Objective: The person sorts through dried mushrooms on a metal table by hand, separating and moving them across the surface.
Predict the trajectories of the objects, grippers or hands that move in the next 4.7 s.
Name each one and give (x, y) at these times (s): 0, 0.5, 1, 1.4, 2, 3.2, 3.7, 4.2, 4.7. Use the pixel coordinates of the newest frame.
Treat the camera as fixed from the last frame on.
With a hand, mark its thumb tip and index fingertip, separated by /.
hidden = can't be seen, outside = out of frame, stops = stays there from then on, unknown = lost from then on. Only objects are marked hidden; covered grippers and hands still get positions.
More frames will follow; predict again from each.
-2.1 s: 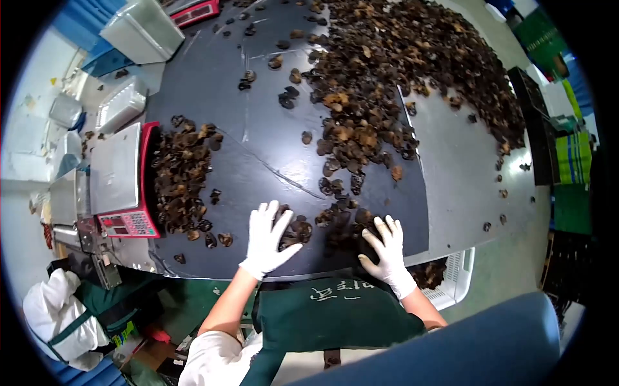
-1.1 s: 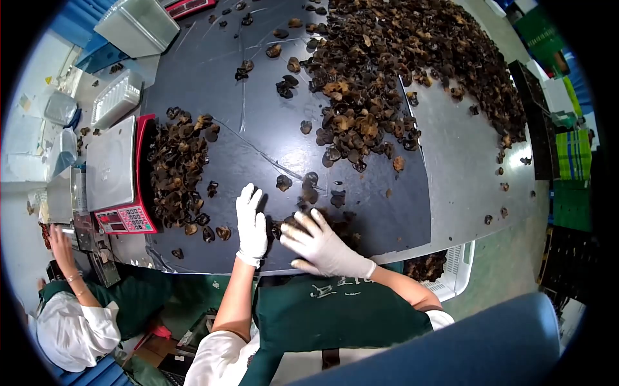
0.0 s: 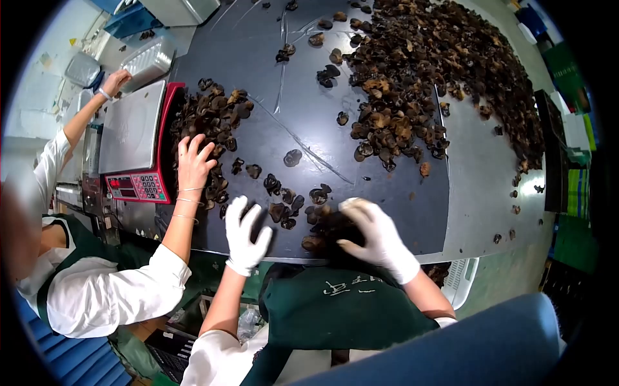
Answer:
heap of dried black mushrooms: (397, 114) (397, 114) (397, 114) (397, 114) (397, 114) (397, 114) (397, 114) (397, 114) (384, 99)
small bunch of dried mushrooms: (302, 212) (293, 202) (272, 188) (272, 188) (272, 188) hidden hidden hidden hidden
left hand: (267, 229)/(259, 208) (284, 219)/(284, 198) (310, 256)/(318, 247) (328, 232)/(340, 218) (333, 228)/(337, 216) (402, 269)/(420, 249) (419, 290)/(435, 284) (295, 100)/(276, 80) (326, 29)/(318, 19)
right hand: (344, 243)/(344, 203) (299, 230)/(290, 194) (317, 202)/(312, 183) (306, 173)/(303, 158) (316, 216)/(309, 208) (437, 241)/(443, 230) (449, 256)/(455, 245) (426, 210)/(444, 192) (421, 87)/(436, 75)

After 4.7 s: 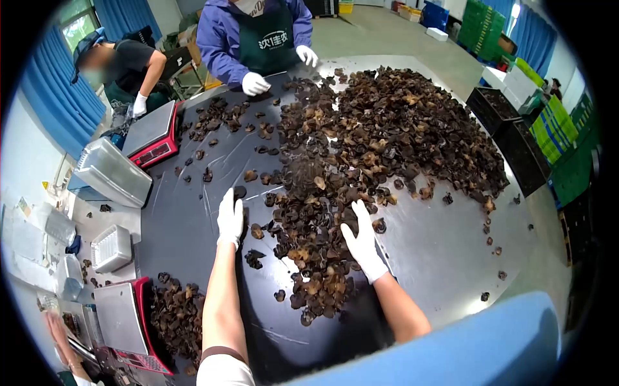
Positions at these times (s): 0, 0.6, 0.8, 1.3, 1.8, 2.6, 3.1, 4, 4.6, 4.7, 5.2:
heap of dried black mushrooms: (314, 253) (326, 252) (338, 273) (347, 300) (347, 289) stops
small bunch of dried mushrooms: hidden hidden hidden hidden (319, 361) (264, 356) (270, 370) (279, 361) (265, 353) (265, 353) (258, 354)
left hand: (239, 201)/(230, 190) (311, 207)/(316, 193) (332, 239)/(335, 223) (329, 284)/(327, 258) (304, 366)/(308, 357) (264, 365)/(252, 351) (272, 378)/(268, 367) (289, 339)/(285, 326) outside outside (282, 378)/(281, 375)
right hand: (343, 227)/(355, 204) (324, 202)/(318, 189) (341, 234)/(339, 217) (379, 284)/(380, 261) (334, 385)/(327, 375) (350, 381)/(353, 361) (317, 382)/(310, 375) outside/(299, 377) (313, 349)/(309, 350) (347, 364)/(344, 362) (345, 379)/(341, 370)

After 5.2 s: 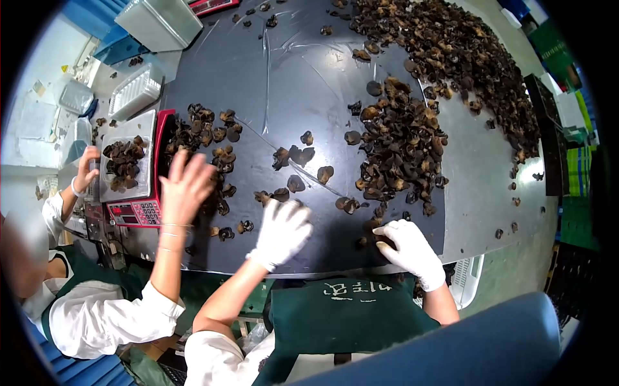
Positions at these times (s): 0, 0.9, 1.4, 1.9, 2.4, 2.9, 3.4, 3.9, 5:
small bunch of dried mushrooms: (292, 191) (247, 185) hidden hidden hidden hidden hidden hidden hidden
small bunch of dried mushrooms: hidden hidden hidden (378, 194) (328, 230) (347, 232) (288, 243) hidden hidden
small bunch of dried mushrooms: hidden hidden hidden hidden hidden hidden hidden (372, 179) (328, 216)
left hand: (305, 235)/(307, 228) (322, 200)/(326, 183) (227, 145)/(224, 132) (363, 200)/(369, 183) (312, 245)/(306, 210) (350, 244)/(356, 227) (250, 186)/(245, 179) (312, 199)/(308, 176) (340, 189)/(348, 168)
right hand: (381, 246)/(379, 233) (347, 182)/(337, 161) (414, 248)/(415, 234) (362, 223)/(369, 197) (376, 248)/(377, 235) (401, 268)/(404, 247) (291, 263)/(279, 239) (351, 206)/(357, 178) (358, 239)/(376, 186)

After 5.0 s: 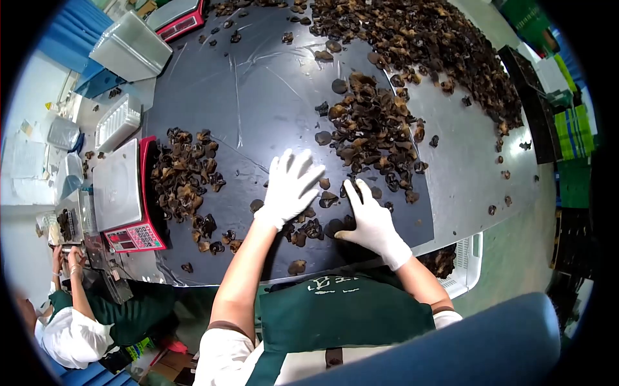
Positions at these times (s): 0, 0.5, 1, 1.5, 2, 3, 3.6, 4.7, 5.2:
small bunch of dried mushrooms: (305, 217) (285, 221) (219, 204) (204, 199) hidden hidden hidden hidden hidden
left hand: (316, 190)/(320, 169) (271, 243)/(268, 224) (227, 225)/(222, 213) (297, 224)/(300, 207) (202, 165)/(202, 159) (339, 274)/(349, 257) (331, 161)/(333, 149) (242, 186)/(239, 183) (272, 181)/(267, 166)
right hand: (340, 236)/(349, 182) (339, 264)/(337, 209) (244, 214)/(227, 176) (226, 198)/(213, 178) (244, 199)/(239, 169) (406, 178)/(426, 161) (400, 212)/(408, 197) (329, 181)/(326, 178) (361, 171)/(362, 151)

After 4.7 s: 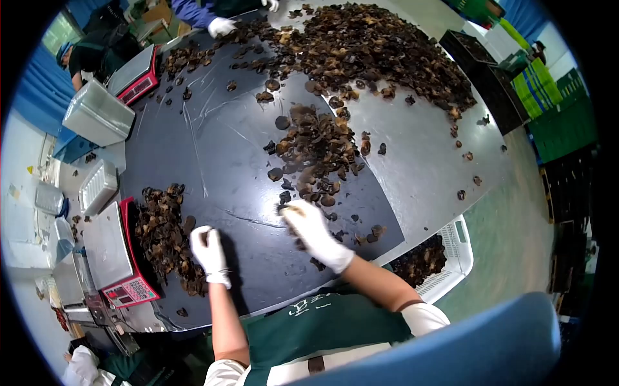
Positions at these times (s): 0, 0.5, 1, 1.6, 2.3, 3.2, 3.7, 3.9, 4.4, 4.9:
left hand: (212, 231)/(209, 229) (234, 223)/(226, 210) (279, 195)/(280, 189) (210, 213)/(207, 209) (323, 273)/(328, 261) (152, 260)/(169, 238) (374, 280)/(380, 255) (387, 272)/(397, 261) (371, 201)/(364, 173) (377, 183)/(367, 158)
right hand: (281, 213)/(280, 210) (311, 196)/(308, 178) (350, 207)/(363, 210) (265, 237)/(266, 220) (366, 234)/(363, 230) (312, 207)/(318, 200) (393, 282)/(395, 277) (413, 271)/(418, 270) (442, 176)/(445, 172) (462, 101)/(469, 101)

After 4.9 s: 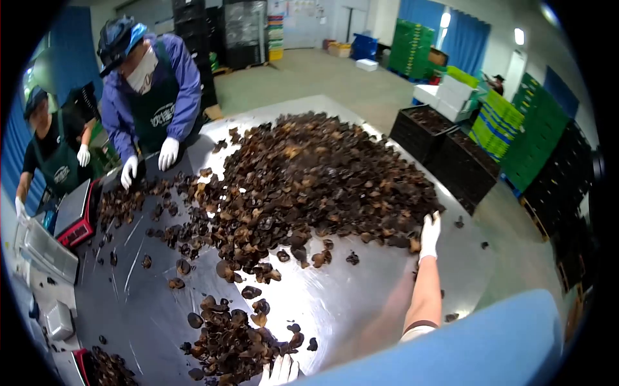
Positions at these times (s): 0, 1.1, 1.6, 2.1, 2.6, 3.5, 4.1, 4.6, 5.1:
large heap of dried mushrooms: (314, 183) (270, 220) (280, 218) (249, 259) (214, 273) (207, 289) (201, 302) (201, 330) (201, 330)
left hand: (308, 381)/(296, 352) (304, 378)/(293, 357) (296, 374)/(285, 357) outside/(295, 375) outside/(297, 375) (168, 370)/(146, 352) outside/(202, 383) outside outside
right hand: (427, 216)/(435, 210) (209, 310)/(192, 276) (417, 190)/(423, 188) (285, 208)/(277, 199) (172, 299)/(163, 276) (231, 318)/(227, 300) outside/(229, 375) outside outside

